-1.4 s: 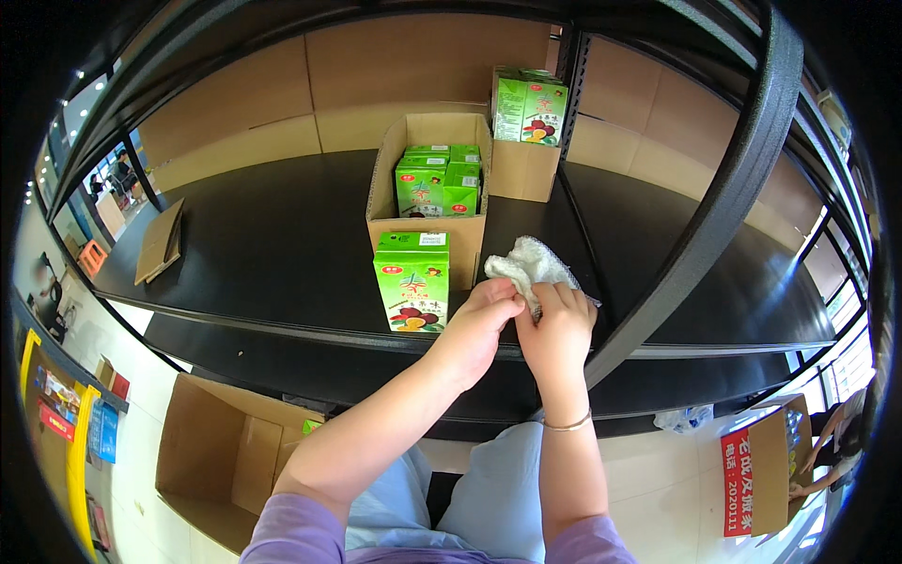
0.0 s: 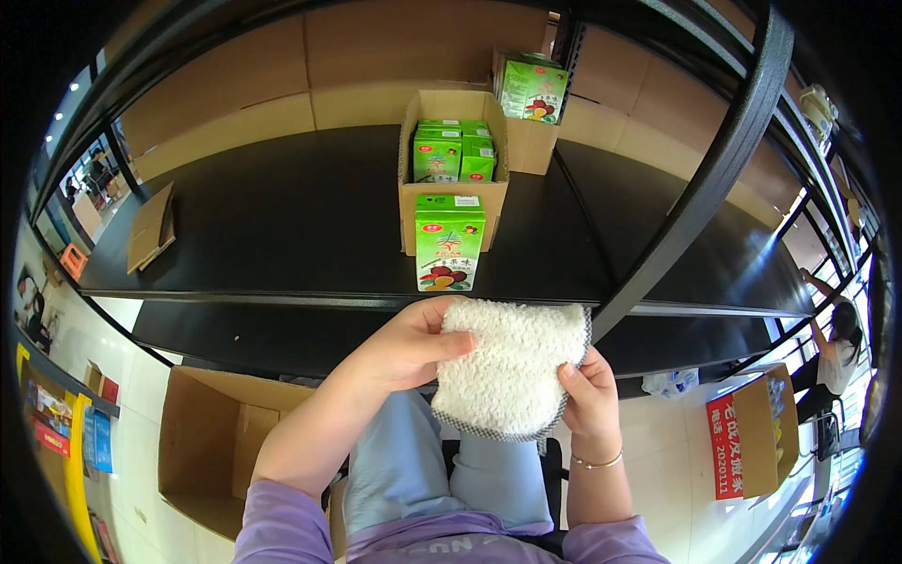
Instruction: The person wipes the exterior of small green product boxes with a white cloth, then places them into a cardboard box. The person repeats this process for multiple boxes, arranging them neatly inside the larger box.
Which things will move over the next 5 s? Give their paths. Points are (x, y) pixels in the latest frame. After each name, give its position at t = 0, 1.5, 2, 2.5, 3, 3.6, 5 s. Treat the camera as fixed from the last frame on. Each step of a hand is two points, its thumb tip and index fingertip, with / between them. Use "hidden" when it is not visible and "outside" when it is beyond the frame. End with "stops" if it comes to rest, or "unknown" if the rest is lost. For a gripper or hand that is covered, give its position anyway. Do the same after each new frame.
white cleaning cloth: (510, 367) (525, 233) (476, 249) (500, 324) (492, 380) (446, 355) (450, 352)
green juice carton: (448, 245) (449, 244) (445, 240) (456, 323) (451, 391) (424, 374) (422, 381)
left hand: (470, 341)/(498, 318) (426, 260)/(411, 233) (438, 256)/(419, 226) (445, 355)/(415, 299) (464, 427)/(433, 356) (436, 393)/(412, 344) (409, 354)/(433, 356)
right hand: (563, 366)/(550, 336) (499, 267)/(543, 224) (472, 256)/(491, 217) (464, 347)/(504, 289) (436, 425)/(477, 352) (454, 382)/(443, 343) (449, 373)/(440, 339)

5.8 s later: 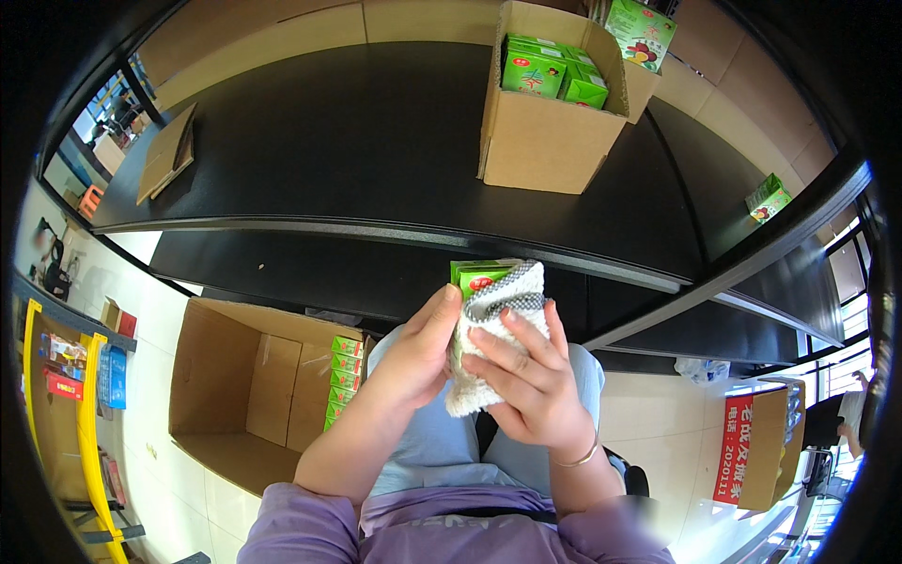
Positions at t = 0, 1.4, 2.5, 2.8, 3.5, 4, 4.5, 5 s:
white cleaning cloth: (493, 331) (560, 366) (482, 439) (494, 434) (557, 354) (511, 347) (466, 378) (469, 396)
green juice carton: (476, 303) (487, 362) (480, 338) (490, 345) (501, 370) (472, 357) (466, 312) (468, 313)
left hand: (445, 284)/(493, 285) (452, 320)/(501, 303) (418, 278)/(492, 291) (436, 286)/(506, 298) (463, 306)/(502, 300) (450, 297)/(495, 295) (404, 274)/(477, 281) (399, 268)/(482, 277)
right hand: (488, 391)/(469, 362) (535, 375)/(536, 353) (480, 472)/(474, 463) (487, 459)/(485, 453) (512, 381)/(531, 341) (511, 375)/(503, 337) (485, 415)/(459, 398) (485, 429)/(465, 420)

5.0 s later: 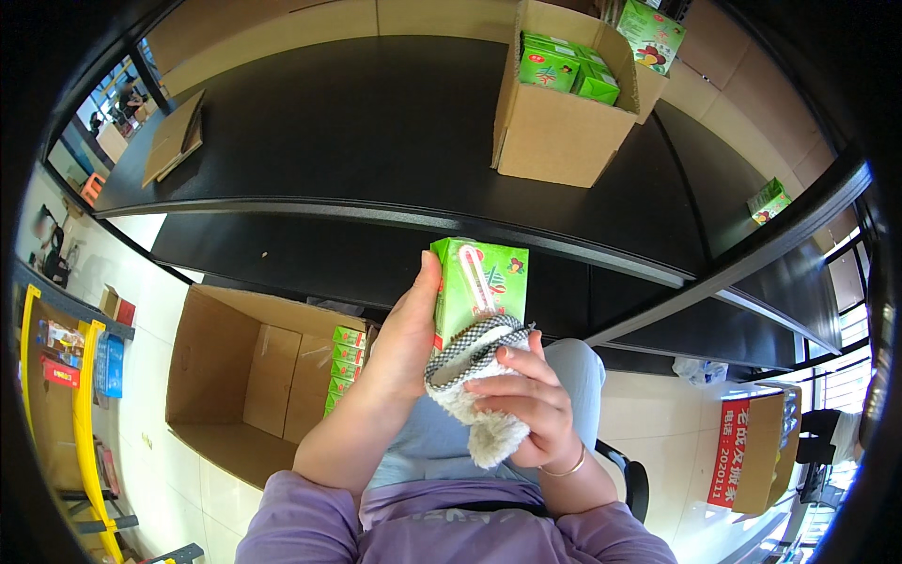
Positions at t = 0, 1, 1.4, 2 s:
white cleaning cloth: (479, 381) (550, 330) (531, 345) (487, 385)
green juice carton: (479, 299) (493, 332) (475, 341) (461, 305)
left hand: (413, 251)/(493, 265) (451, 261)/(496, 267) (465, 277)/(490, 282) (400, 251)/(474, 262)
right hand: (494, 414)/(475, 405) (561, 346)/(558, 303) (532, 365)/(524, 331) (482, 416)/(474, 404)

